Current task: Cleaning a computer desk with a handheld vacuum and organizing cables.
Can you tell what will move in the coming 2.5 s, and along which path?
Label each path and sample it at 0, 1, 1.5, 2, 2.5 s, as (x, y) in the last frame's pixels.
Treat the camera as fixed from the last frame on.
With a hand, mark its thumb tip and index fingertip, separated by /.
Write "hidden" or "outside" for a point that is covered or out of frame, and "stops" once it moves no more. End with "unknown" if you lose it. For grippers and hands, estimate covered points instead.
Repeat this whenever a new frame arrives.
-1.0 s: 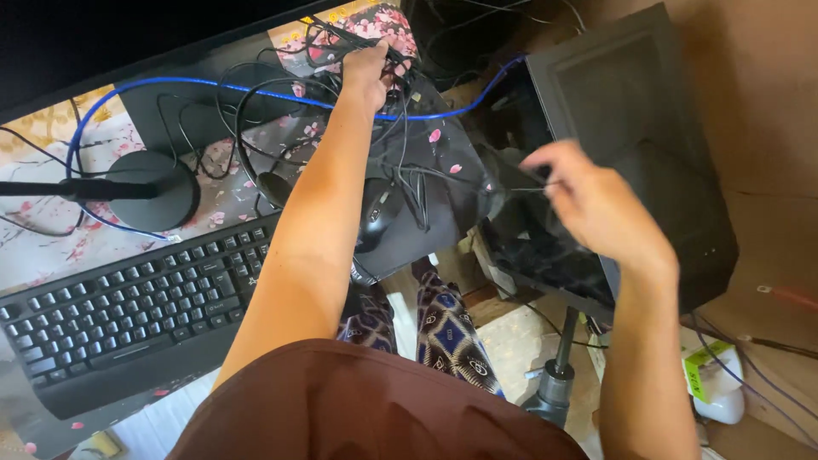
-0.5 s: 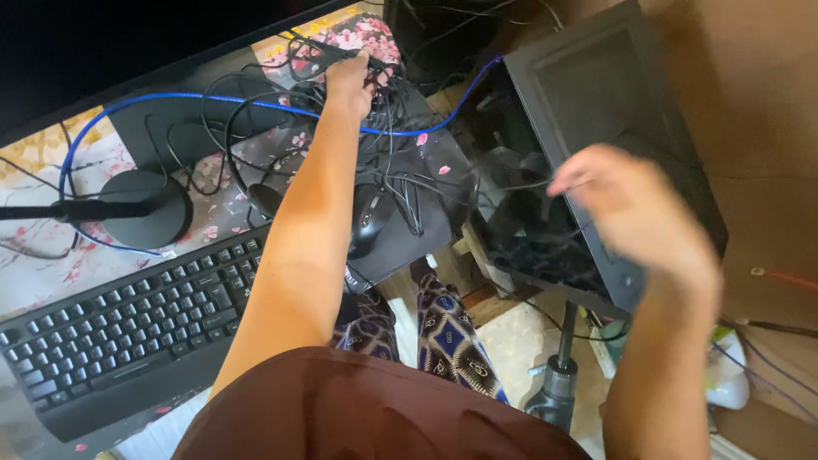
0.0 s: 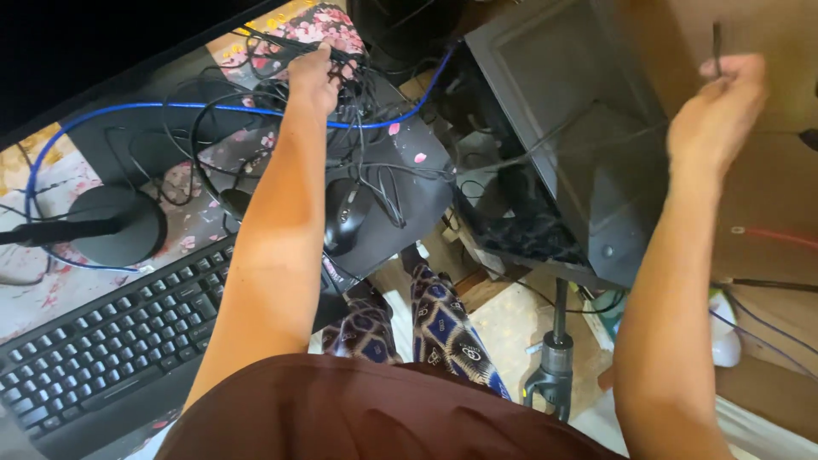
bundled black cable: (317, 52) (294, 68) (292, 66) (328, 45) (324, 56)
left hand: (327, 39)/(335, 40) (310, 62)/(319, 67) (308, 118)/(258, 100) (356, 234)/(343, 216) (367, 202)/(372, 186)
right hand: (725, 92)/(718, 78) (312, 99)/(318, 70) (306, 92)/(309, 83) (318, 70)/(340, 65) (323, 78)/(337, 77)

